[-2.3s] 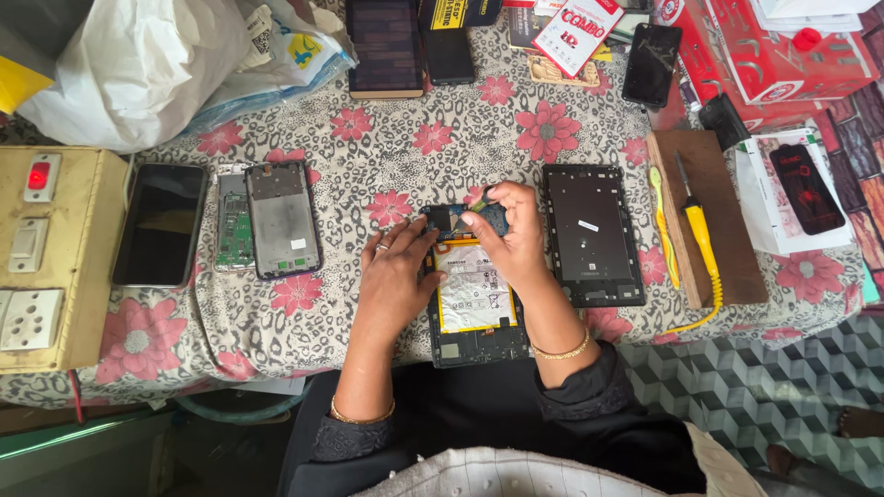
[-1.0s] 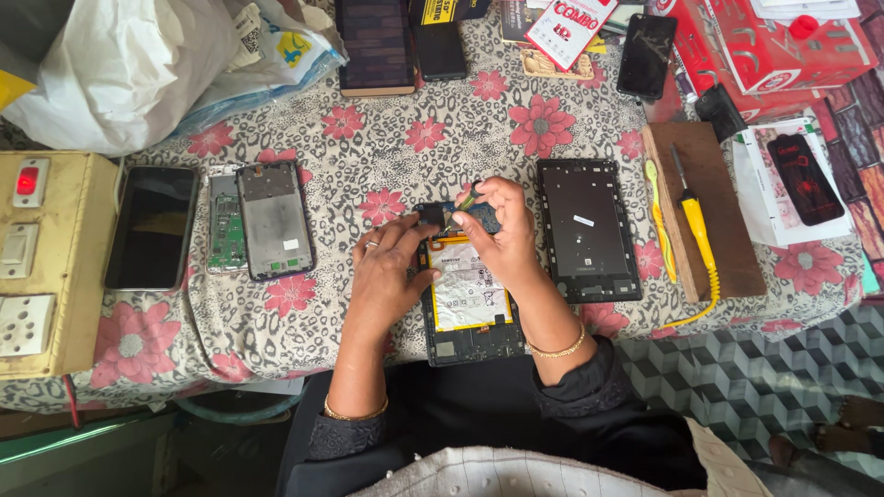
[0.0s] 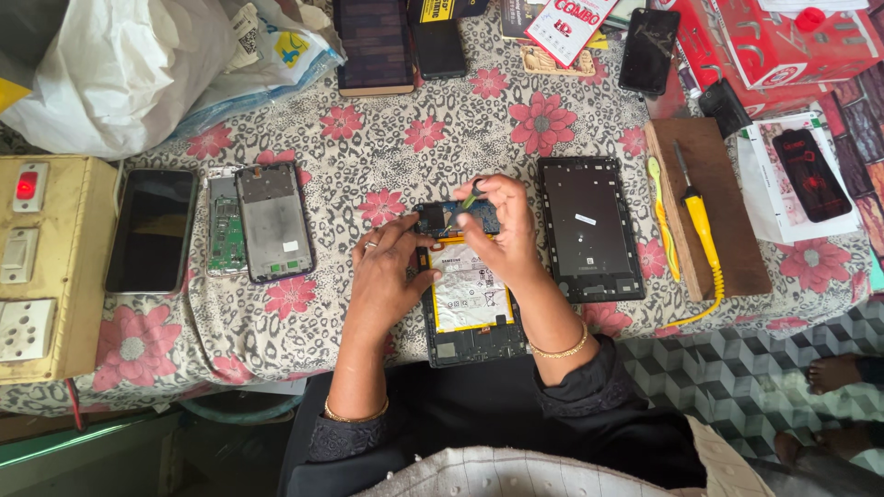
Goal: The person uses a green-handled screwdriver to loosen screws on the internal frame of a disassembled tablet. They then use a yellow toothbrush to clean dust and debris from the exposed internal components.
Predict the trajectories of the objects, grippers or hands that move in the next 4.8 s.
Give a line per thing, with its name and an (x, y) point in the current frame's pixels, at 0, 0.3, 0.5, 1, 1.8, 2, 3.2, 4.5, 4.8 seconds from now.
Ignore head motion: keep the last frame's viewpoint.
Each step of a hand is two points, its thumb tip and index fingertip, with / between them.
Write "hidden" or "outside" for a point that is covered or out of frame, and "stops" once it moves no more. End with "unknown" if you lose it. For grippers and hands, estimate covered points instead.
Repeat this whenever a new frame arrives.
left hand: (438, 278)/(430, 244) (438, 279)/(431, 245) (442, 279)/(429, 246) (439, 267)/(430, 246) (440, 268)/(430, 246) (440, 268)/(430, 248) (438, 264)/(430, 247) stops

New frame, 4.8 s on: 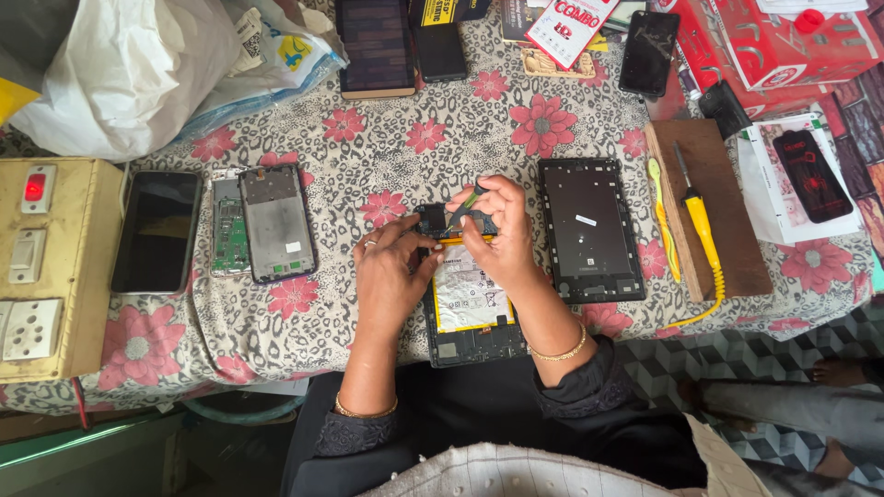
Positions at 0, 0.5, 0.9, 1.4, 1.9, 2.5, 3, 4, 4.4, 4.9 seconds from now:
green-handled screwdriver: (467, 203) (466, 203) (466, 203) (466, 202) (471, 201) (619, 179) (616, 197) (658, 196) (639, 209) (533, 214)
left hand: (442, 258)/(433, 245) (440, 259)/(433, 245) (443, 259)/(432, 244) (443, 260)/(430, 245) (443, 258)/(430, 240) (458, 264)/(442, 229) (615, 306)/(587, 239) (605, 326)/(586, 267) (391, 267)/(389, 261) (434, 274)/(412, 223)
right hand: (463, 219)/(482, 181) (449, 222)/(476, 186) (454, 227)/(477, 190) (451, 219)/(476, 184) (462, 216)/(487, 182) (601, 191)/(655, 150) (606, 207)/(644, 164) (642, 206)/(699, 172) (619, 218)/(685, 183) (516, 229)/(555, 181)

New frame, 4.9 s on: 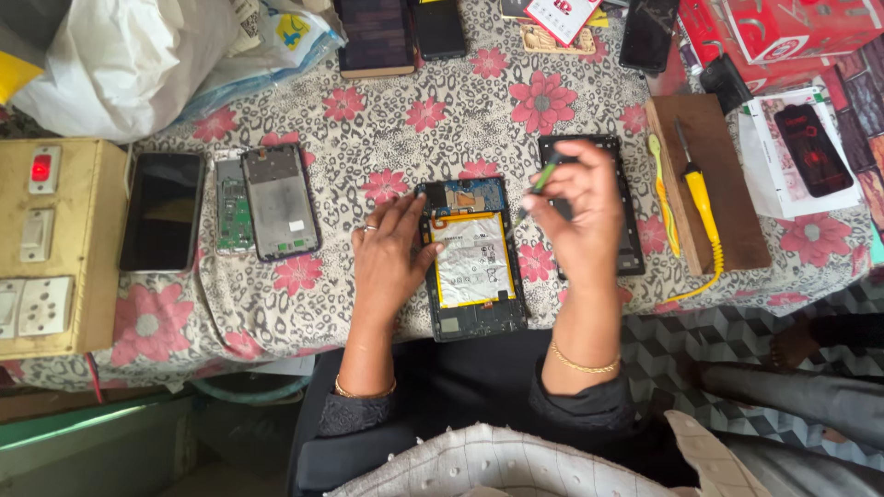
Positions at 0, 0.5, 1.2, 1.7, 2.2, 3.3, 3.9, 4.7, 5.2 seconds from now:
green-handled screwdriver: (540, 182) (510, 164) (528, 161) (516, 164) (492, 161) (468, 151) (458, 153) stops
left hand: (442, 247)/(419, 197) (441, 268)/(441, 222) (451, 287)/(436, 223) stops
right hand: (523, 199)/(562, 148) (496, 174)/(536, 138) (518, 165)/(569, 143) (500, 175)/(542, 148) (486, 171)/(515, 148) (460, 159)/(481, 130) (453, 166)/(467, 136) (461, 156)/(475, 120) (451, 169)/(468, 128)

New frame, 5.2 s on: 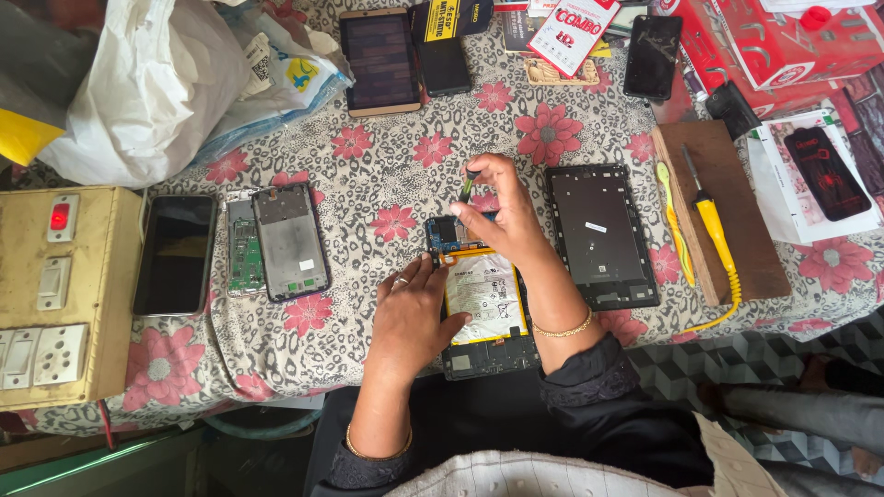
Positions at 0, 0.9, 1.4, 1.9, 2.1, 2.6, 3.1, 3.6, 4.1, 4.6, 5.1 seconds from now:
green-handled screwdriver: (466, 191) (473, 188) (479, 182) (477, 181) (473, 182) (480, 181) (480, 179) (478, 182) (491, 180) (612, 181) (609, 184)
left hand: (465, 320)/(440, 265) (465, 320)/(440, 265) (465, 320)/(440, 265) (466, 318)/(441, 265) (471, 309)/(442, 265) (473, 309)/(442, 266) (458, 283)/(438, 261) (457, 279)/(425, 237) (464, 273)/(429, 230) (490, 286)/(464, 235) (603, 313)/(586, 243)
right hand: (458, 209)/(475, 170) (460, 199)/(488, 163) (466, 189)/(497, 155) (462, 191)/(491, 154) (468, 189)/(487, 155) (475, 189)/(493, 151) (477, 192)/(496, 155) (464, 190)/(495, 156) (478, 187)/(511, 156) (601, 187)/(640, 148) (597, 192)/(632, 152)

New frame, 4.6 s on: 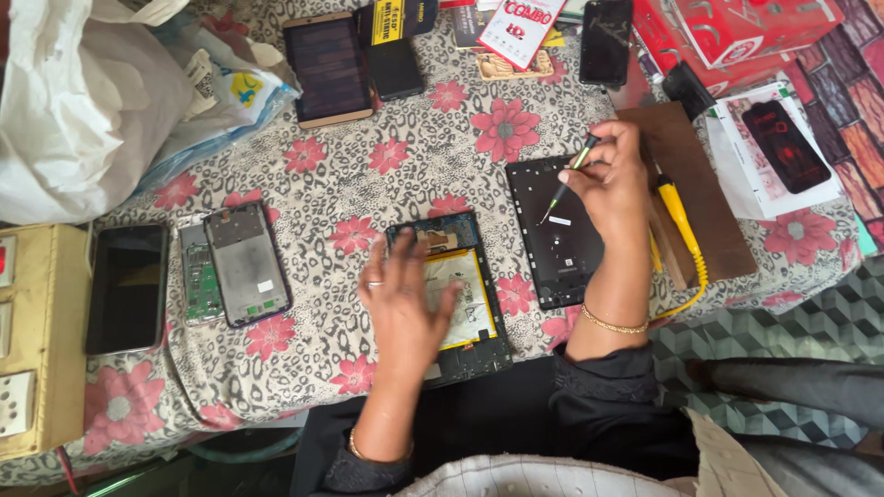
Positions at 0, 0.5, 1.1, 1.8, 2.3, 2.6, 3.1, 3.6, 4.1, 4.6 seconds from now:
green-handled screwdriver: (573, 168) (570, 172) (588, 173) (595, 173) (442, 198) (425, 207) (424, 206) (412, 213) (407, 215) (389, 190)
left hand: (457, 286)/(424, 238) (575, 302)/(552, 233) (580, 303)/(553, 227) (411, 295)/(378, 248) (414, 299)/(396, 253) (413, 298)/(389, 255) (412, 299)/(375, 245) (415, 302)/(383, 254) (413, 310)/(374, 249) (415, 316)/(365, 240)
right hand: (563, 175)/(597, 133) (559, 181)/(590, 138) (577, 176)/(613, 138) (581, 180)/(624, 138) (430, 210)/(456, 179) (413, 217)/(437, 188) (414, 216)/(439, 190) (403, 221)/(424, 195) (402, 222)/(420, 199) (383, 204)/(394, 166)

